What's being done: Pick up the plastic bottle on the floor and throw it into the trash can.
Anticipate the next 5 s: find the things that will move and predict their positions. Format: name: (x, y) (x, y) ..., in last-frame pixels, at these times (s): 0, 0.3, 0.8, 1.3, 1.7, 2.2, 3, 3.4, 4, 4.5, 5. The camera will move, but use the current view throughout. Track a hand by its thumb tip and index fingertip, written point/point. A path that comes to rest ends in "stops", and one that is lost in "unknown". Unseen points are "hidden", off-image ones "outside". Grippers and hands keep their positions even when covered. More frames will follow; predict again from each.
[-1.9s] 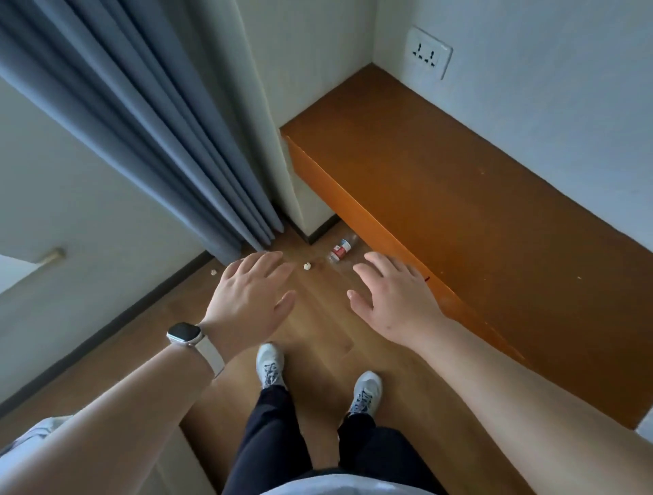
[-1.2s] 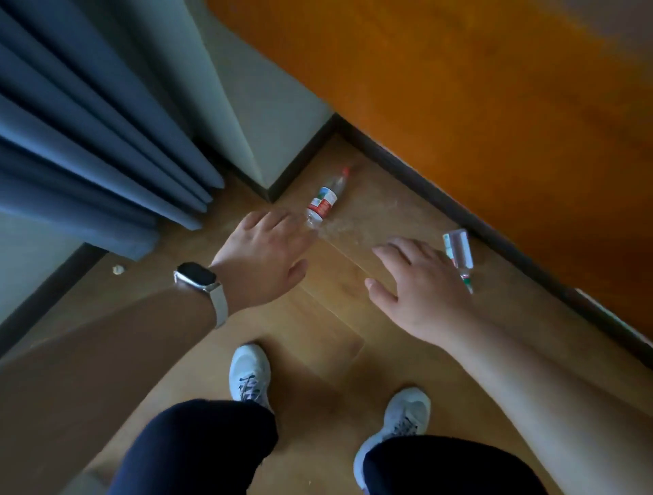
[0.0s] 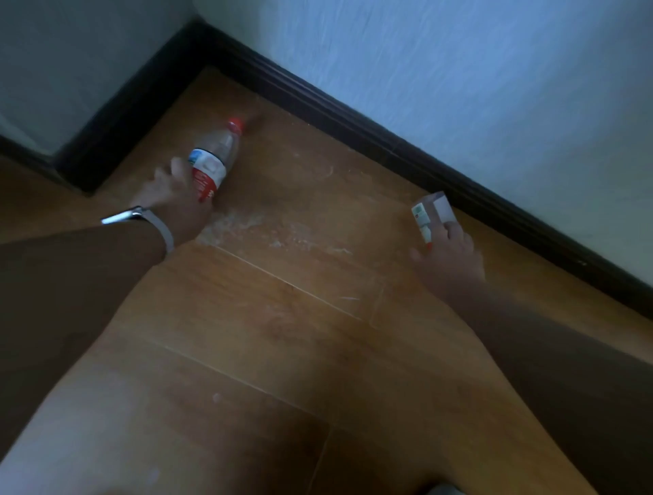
red-capped plastic water bottle: (209, 166) (258, 194) (298, 224) (243, 243) hidden hidden hidden hidden hidden hidden hidden
square clear plastic bottle: (437, 220) (439, 227) (434, 226) (383, 236) (281, 250) hidden hidden hidden hidden hidden hidden
left hand: (214, 202)/(180, 178) (251, 235)/(229, 190) (289, 264)/(278, 211) (247, 312)/(215, 233) unknown
right hand: (410, 248)/(433, 221) (431, 256)/(458, 229) (427, 247)/(458, 236) (378, 277)/(410, 250) unknown

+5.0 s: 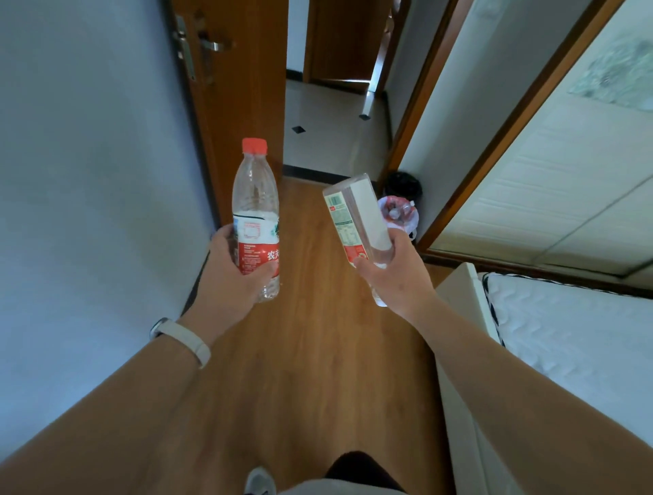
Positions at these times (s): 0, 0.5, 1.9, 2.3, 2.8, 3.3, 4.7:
red-capped plastic water bottle: (256, 221) (296, 162) (350, 66) (374, 69) (418, 86) (423, 124) (402, 188)
square clear plastic bottle: (360, 227) (369, 169) (399, 93) (414, 97) (453, 103) (445, 139) (412, 207)
left hand: (279, 261)/(242, 223) (313, 184)/(286, 160) (349, 78)/(345, 67) (373, 78)/(371, 68) (413, 94)/(414, 84) (419, 129)/(421, 123) (399, 186)/(404, 186)
right hand: (352, 255)/(379, 226) (363, 184)/(381, 174) (388, 93)/(405, 102) (405, 97)/(418, 105) (444, 105)/(455, 111) (437, 137)/(447, 148) (411, 198)/(416, 203)

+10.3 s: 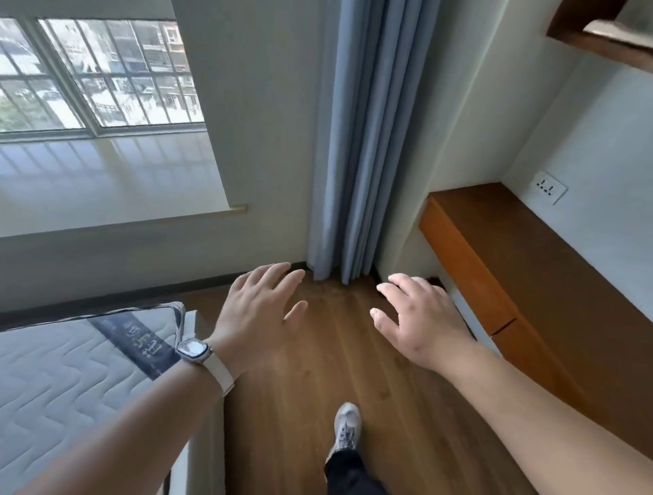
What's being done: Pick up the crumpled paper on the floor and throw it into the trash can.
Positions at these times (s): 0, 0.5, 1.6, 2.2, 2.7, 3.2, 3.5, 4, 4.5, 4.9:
white crumpled paper ball: hidden hidden hidden hidden (367, 316) (358, 309) (355, 310) (375, 259) (436, 221) (456, 202)
small off-white crumpled paper ball: (298, 281) (298, 281) (298, 281) (298, 281) (306, 286) (314, 293) (327, 290) (342, 243) (388, 200) (417, 170)
left hand: (303, 302)/(297, 276) (346, 210)/(340, 201) (331, 284)/(330, 275) (307, 294)/(307, 285) (302, 287)/(304, 284) (316, 292)/(315, 289) (329, 290)/(328, 287) (345, 243)/(344, 239) (392, 197)/(394, 193) (419, 167)/(425, 164)
right hand: (377, 311)/(385, 295) (386, 214)/(388, 215) (362, 291)/(368, 286) (365, 311)/(371, 306) (365, 315)/(366, 312) (356, 307)/(357, 305) (353, 307)/(354, 304) (372, 258)/(374, 254) (431, 217)/(436, 212) (448, 192)/(457, 187)

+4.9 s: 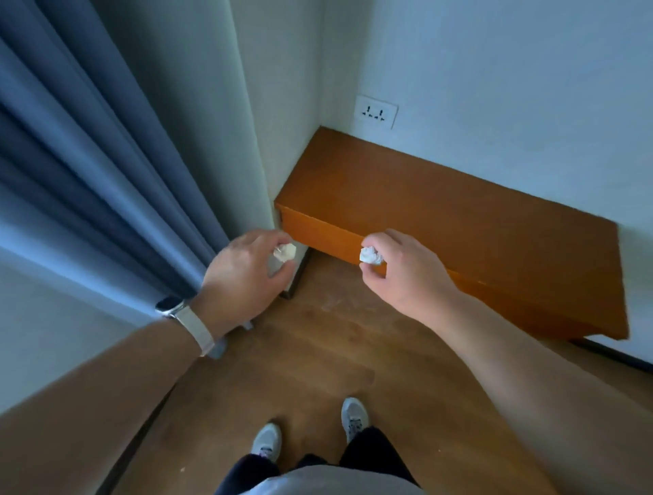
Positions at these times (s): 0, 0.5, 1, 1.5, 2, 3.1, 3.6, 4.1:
white crumpled paper ball: (370, 255) (425, 336) outside outside hidden outside outside outside
small off-white crumpled paper ball: (285, 252) (314, 291) (531, 416) outside hidden outside outside outside
left hand: (293, 258)/(290, 238) (324, 300)/(333, 272) (510, 405)/(527, 375) outside outside outside outside outside
right hand: (363, 263)/(365, 246) (411, 343)/(421, 320) outside outside outside outside outside outside

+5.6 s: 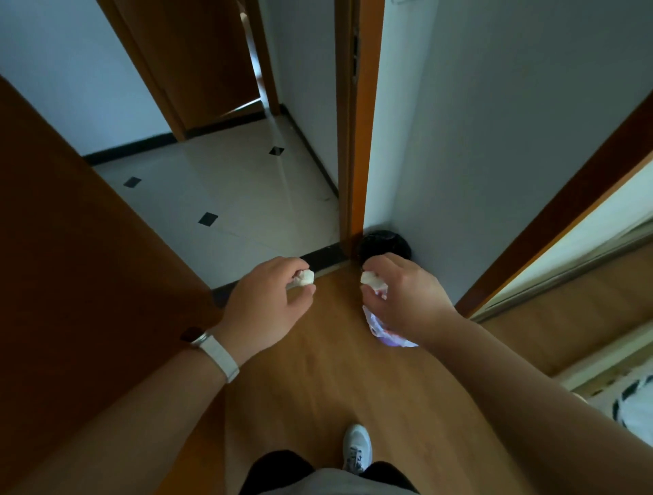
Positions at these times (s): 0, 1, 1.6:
white crumpled paper ball: (372, 281) (362, 170) (401, 174)
small off-white crumpled paper ball: (304, 278) (335, 150) (374, 156)
left hand: (313, 289)/(308, 272) (336, 155)/(338, 149) (375, 159)/(378, 156)
right hand: (370, 283)/(364, 272) (357, 169)/(360, 164) (397, 171)/(401, 169)

